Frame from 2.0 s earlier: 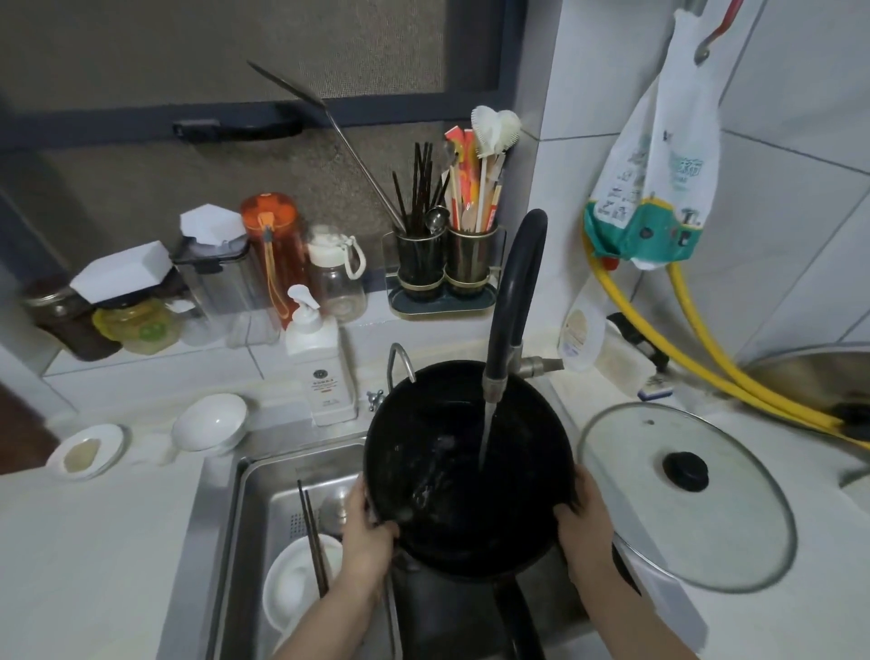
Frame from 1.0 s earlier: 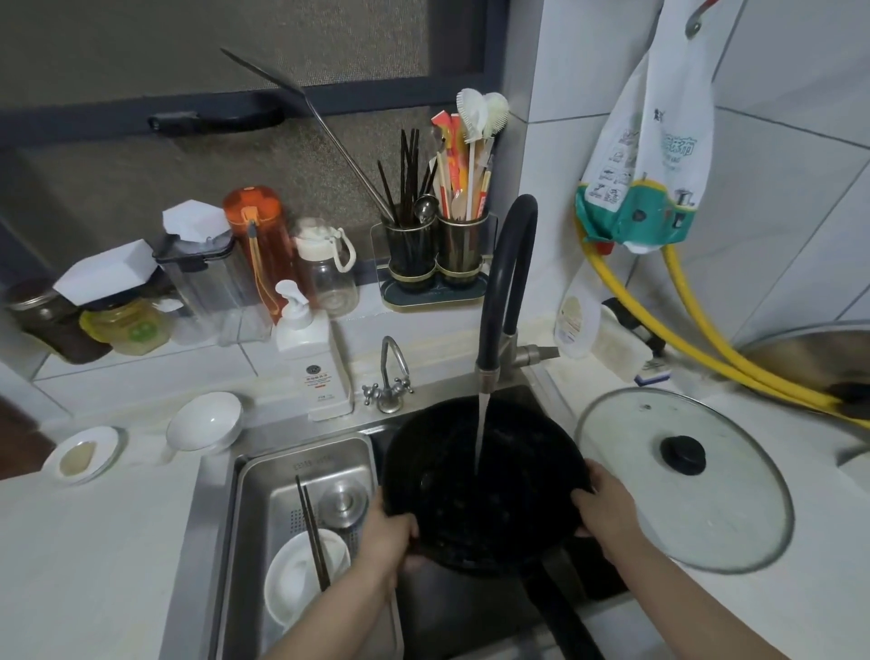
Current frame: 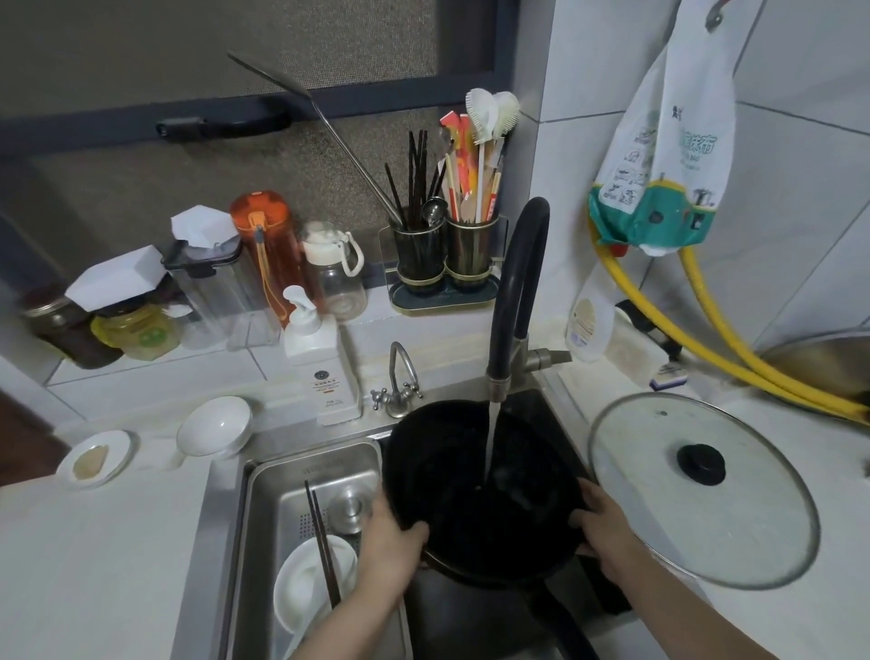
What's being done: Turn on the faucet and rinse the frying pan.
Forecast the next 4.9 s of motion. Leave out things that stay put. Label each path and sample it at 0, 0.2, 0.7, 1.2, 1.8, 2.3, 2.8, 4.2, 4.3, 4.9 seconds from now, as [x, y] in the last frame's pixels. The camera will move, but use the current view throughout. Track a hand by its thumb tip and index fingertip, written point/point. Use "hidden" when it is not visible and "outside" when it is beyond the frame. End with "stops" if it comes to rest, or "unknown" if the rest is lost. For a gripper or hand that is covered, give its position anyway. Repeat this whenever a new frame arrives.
black frying pan: [484, 493] [490, 507] [477, 508] [482, 504] [511, 502] [523, 506] [488, 475] [488, 492] [489, 484] [478, 487]
left hand: [421, 529]/[400, 480] [432, 539]/[416, 508] [535, 494]/[533, 476] [490, 469]/[496, 471] [495, 421]/[502, 417] [456, 439]/[462, 429] [423, 456]/[434, 447] [516, 514]/[513, 493] [515, 522]/[513, 499] [478, 417]/[500, 444]
right hand: [575, 524]/[573, 484] [581, 506]/[572, 474] [515, 446]/[507, 409] [473, 440]/[470, 426] [505, 445]/[484, 425] [502, 464]/[489, 433] [534, 440]/[525, 426] [473, 433]/[480, 418] [460, 442]/[484, 415] [491, 431]/[512, 392]

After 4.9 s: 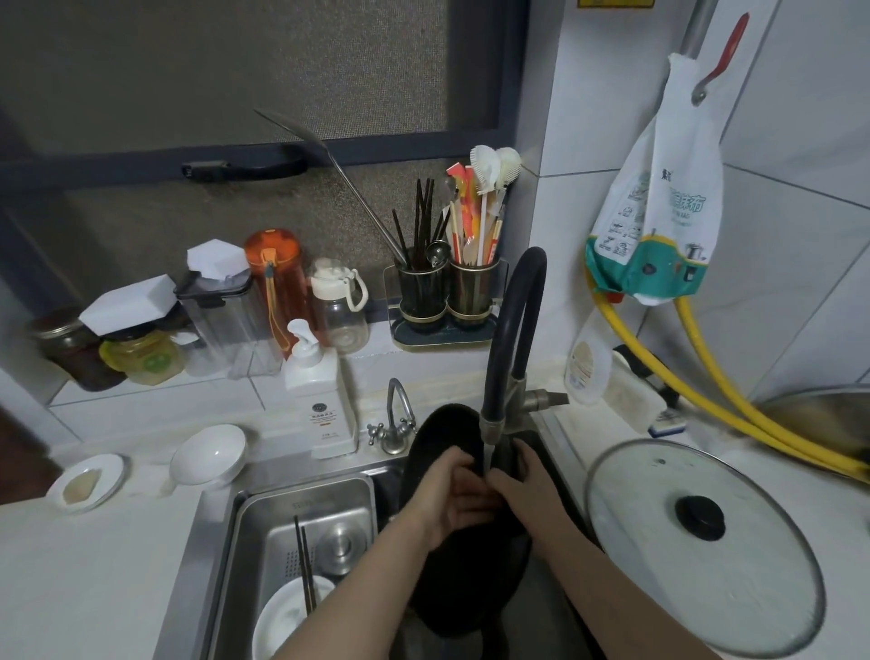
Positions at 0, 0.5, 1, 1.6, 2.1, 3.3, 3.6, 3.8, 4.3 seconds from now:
black frying pan: [469, 531] [482, 552] [517, 556] [520, 552] [539, 527] [524, 547] [503, 567] [498, 582] [477, 575]
left hand: [472, 458]/[493, 487] [463, 459]/[466, 452] [482, 473]/[490, 466] [474, 469]/[482, 463] [508, 457]/[512, 457] [492, 460]/[501, 463] [486, 451]/[495, 464] [492, 461]/[501, 474] [481, 492]/[487, 481]
right hand: [485, 473]/[508, 434] [473, 531]/[483, 458] [485, 455]/[480, 452] [504, 462]/[495, 451] [537, 434]/[541, 405] [509, 455]/[502, 443] [490, 502]/[487, 457] [505, 522]/[487, 462] [533, 493]/[509, 439]

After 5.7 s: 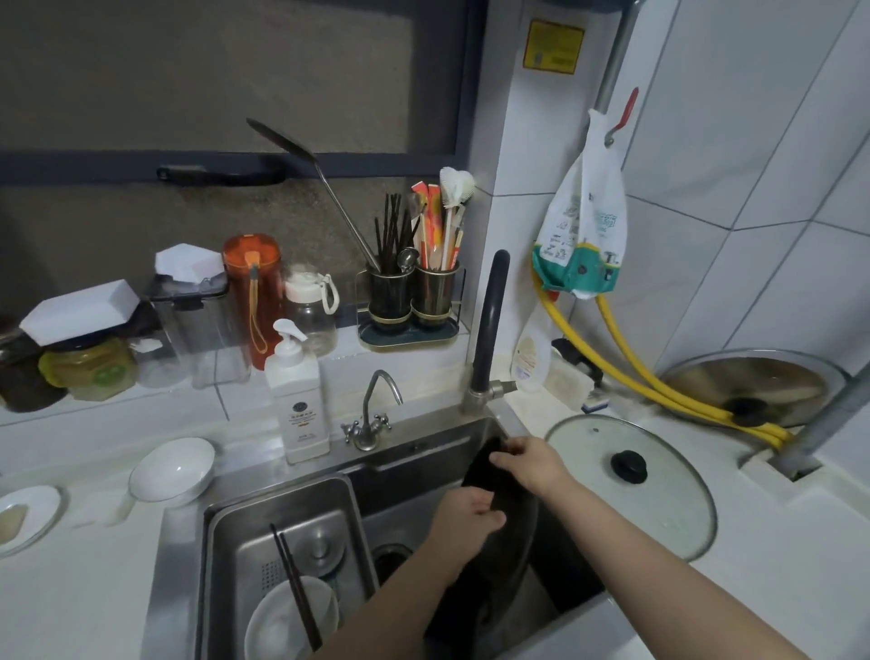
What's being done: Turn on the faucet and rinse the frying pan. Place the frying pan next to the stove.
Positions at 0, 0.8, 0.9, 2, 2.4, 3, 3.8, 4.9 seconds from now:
black frying pan: [495, 547] [491, 516] [499, 518] [809, 558] [847, 558] [858, 556] [816, 550] [820, 524]
glass lid with black knob: [629, 484] [629, 484] [629, 484] [629, 484] [629, 484] [629, 484] [637, 474] [598, 493]
left hand: [498, 514]/[497, 505] [415, 508]/[409, 467] [398, 508]/[389, 462] [630, 506]/[638, 491] [665, 504]/[677, 494] [696, 501]/[699, 482] [661, 461]/[660, 451] [614, 476]/[616, 466]
right hand: [491, 457]/[497, 452] [572, 504]/[576, 473] [578, 512]/[581, 480] outside outside outside outside [684, 566]/[678, 547]

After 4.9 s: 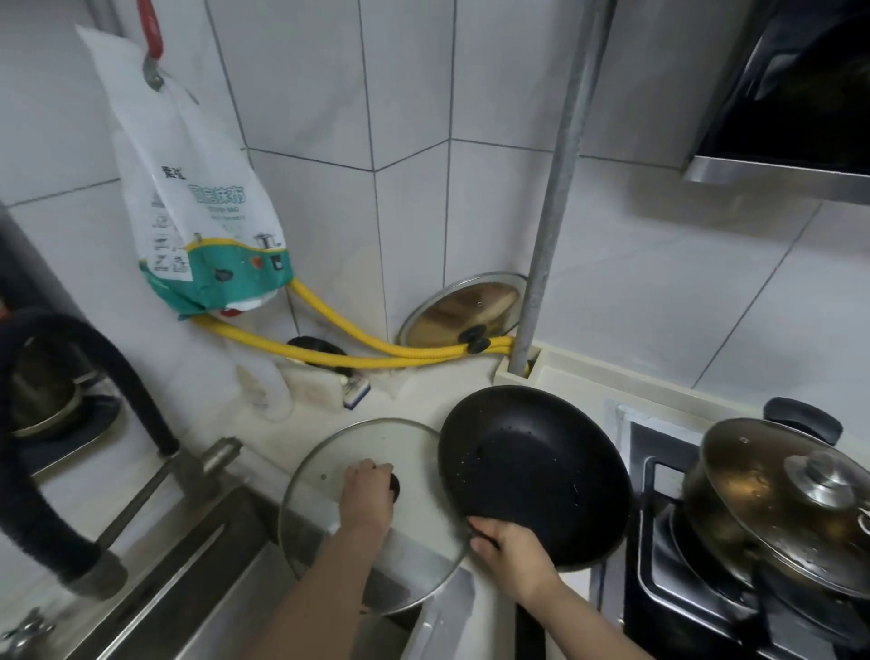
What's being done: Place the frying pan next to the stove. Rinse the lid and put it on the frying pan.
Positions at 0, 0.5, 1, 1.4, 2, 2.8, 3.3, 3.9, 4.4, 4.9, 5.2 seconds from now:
black frying pan: [536, 476] [529, 493] [454, 517] stops
glass lid with black knob: [377, 512] [326, 580] outside outside outside outside outside outside outside outside outside
left hand: [387, 480]/[388, 463] [339, 533]/[326, 520] [226, 624]/[208, 614] [174, 634]/[150, 639] [178, 620]/[154, 635] outside outside outside outside outside outside
right hand: [470, 543]/[462, 521] [469, 545]/[461, 522] [292, 547]/[288, 529] [237, 496]/[227, 467] [224, 483]/[234, 439] [141, 612]/[130, 599] [142, 631]/[139, 621] outside outside [270, 596]/[272, 587] [275, 560]/[265, 539]

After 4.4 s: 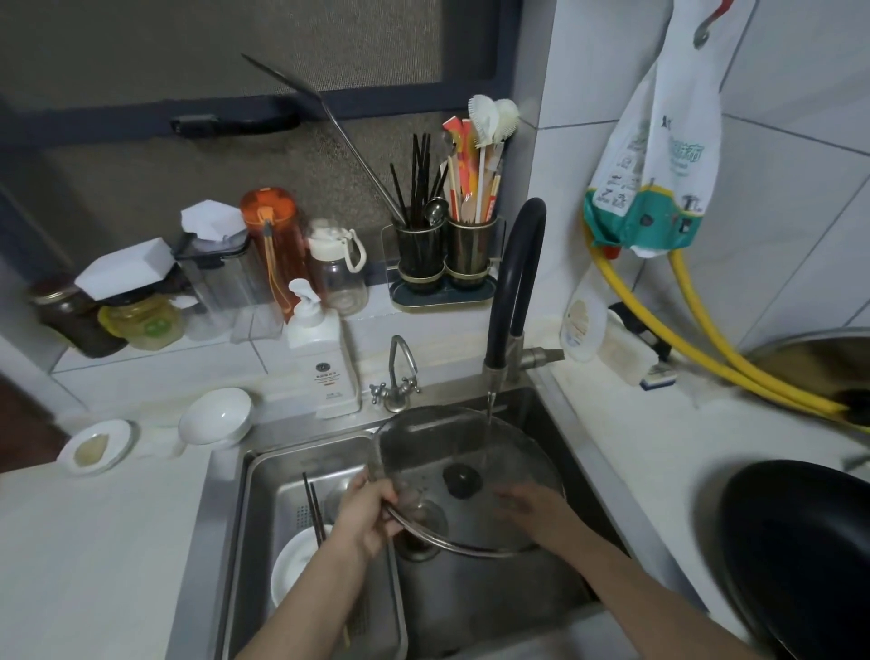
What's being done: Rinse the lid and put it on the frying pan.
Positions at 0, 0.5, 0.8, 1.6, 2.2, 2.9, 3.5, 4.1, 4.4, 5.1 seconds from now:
glass lid with black knob: [469, 482] [455, 482] [472, 478] [459, 489] [484, 488] [484, 506] [455, 495] [462, 482] [480, 482] [492, 485]
left hand: [395, 507]/[393, 475] [376, 531]/[373, 473] [402, 546]/[394, 491] [384, 519]/[378, 485] [428, 569]/[399, 507] [466, 408]/[479, 436] [432, 492]/[447, 485] [417, 505]/[428, 474] [432, 482]/[421, 488] [470, 434]/[468, 395]
right hand: [494, 517]/[494, 493] [541, 471]/[543, 467] [562, 451]/[559, 433] [538, 480]/[547, 469] [566, 441]/[571, 427] [482, 444]/[478, 427] [452, 475]/[441, 461] [465, 447]/[473, 440] [470, 456]/[481, 448] [483, 473]/[472, 437]

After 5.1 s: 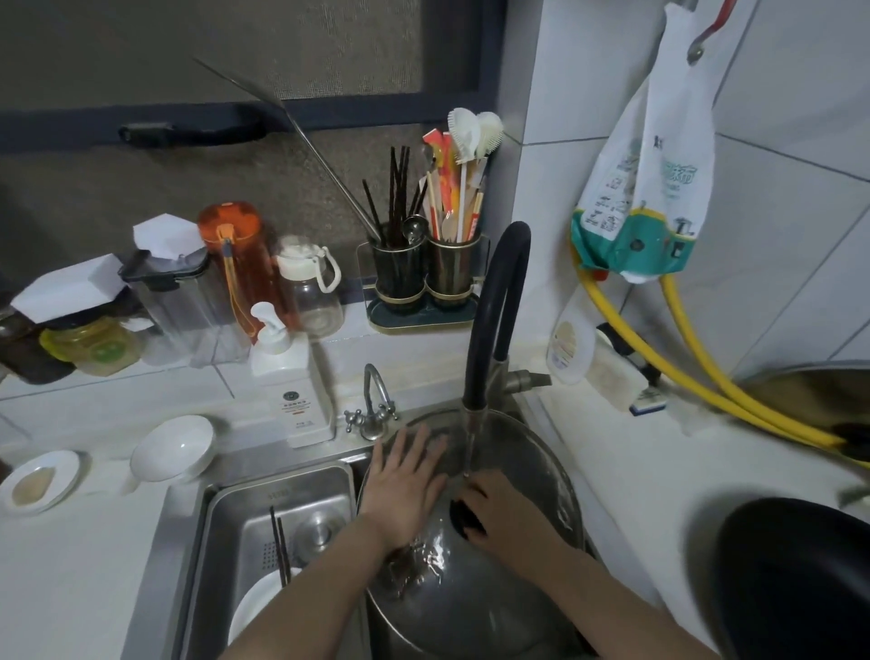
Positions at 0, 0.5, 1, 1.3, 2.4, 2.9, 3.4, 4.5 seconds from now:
glass lid with black knob: [472, 533] [457, 529] [444, 531] [451, 522] [459, 506] [450, 516] [422, 537] [430, 561]
left hand: [448, 477]/[447, 429] [428, 436]/[398, 402] [355, 452]/[365, 474] [330, 477]/[352, 508] [331, 487]/[356, 519] [336, 472]/[368, 499] [410, 431]/[404, 464] [331, 499]/[344, 493]
right hand: [462, 519]/[451, 477] [485, 566]/[458, 548] [461, 515]/[439, 495] [466, 467]/[457, 465] [505, 402]/[522, 389] [452, 490]/[457, 450] [469, 540]/[472, 497] [447, 528]/[455, 483]

